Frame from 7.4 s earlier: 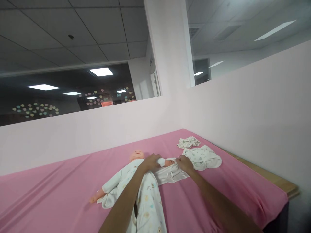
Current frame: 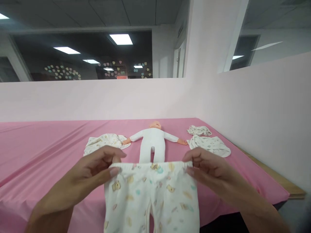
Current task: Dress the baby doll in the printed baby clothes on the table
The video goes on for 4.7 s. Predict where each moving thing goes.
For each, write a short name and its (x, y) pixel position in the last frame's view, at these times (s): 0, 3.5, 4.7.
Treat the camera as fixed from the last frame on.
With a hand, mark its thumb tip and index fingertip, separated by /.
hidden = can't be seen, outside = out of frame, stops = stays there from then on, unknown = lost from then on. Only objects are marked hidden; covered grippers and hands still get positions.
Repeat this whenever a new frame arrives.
printed baby pants: (152, 196) (71, 177) (71, 177)
baby shirt with green prints: (210, 145) (197, 123) (168, 176)
right hand: (189, 167)/(183, 163) (207, 108)/(206, 112) unknown

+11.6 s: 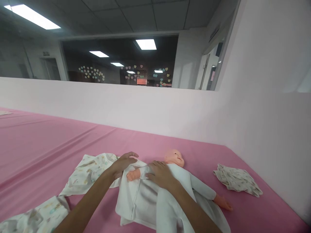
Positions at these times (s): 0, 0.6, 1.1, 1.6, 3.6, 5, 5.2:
baby doll: (173, 194) (178, 197) (178, 197) (178, 197) (167, 198) (169, 205) (169, 205)
baby shirt with green prints: (138, 197) (151, 185) (150, 186) (155, 194) (192, 210) (199, 204) (197, 204)
left hand: (140, 159)/(139, 157) (167, 187)/(173, 181) (154, 197)/(153, 188) (183, 191)/(187, 189) (216, 192)/(213, 181) unknown
right hand: (148, 173)/(149, 170) (159, 160)/(155, 159) (167, 165)/(161, 165) (227, 216)/(225, 223) (217, 181)/(219, 188) (200, 200)/(192, 186) (202, 220)/(195, 202)

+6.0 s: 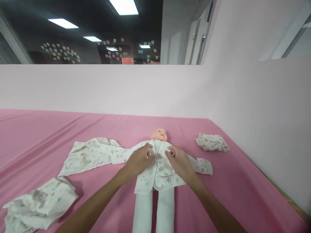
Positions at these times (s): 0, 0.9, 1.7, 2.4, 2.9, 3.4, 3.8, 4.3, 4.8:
left hand: (155, 154)/(154, 150) (156, 140)/(156, 142) (157, 142)/(156, 146) (157, 139)/(153, 143) (157, 147)/(154, 148) (150, 147)/(152, 150) (151, 145)/(153, 148) (152, 147)/(155, 150) (155, 146)/(155, 147)
right hand: (166, 151)/(166, 150) (163, 137)/(166, 142) (161, 140)/(157, 141) (161, 140)/(157, 137) (160, 142)/(159, 142) (168, 148)/(169, 151) (166, 143)/(166, 148) (162, 144)/(160, 148) (159, 144)/(155, 149)

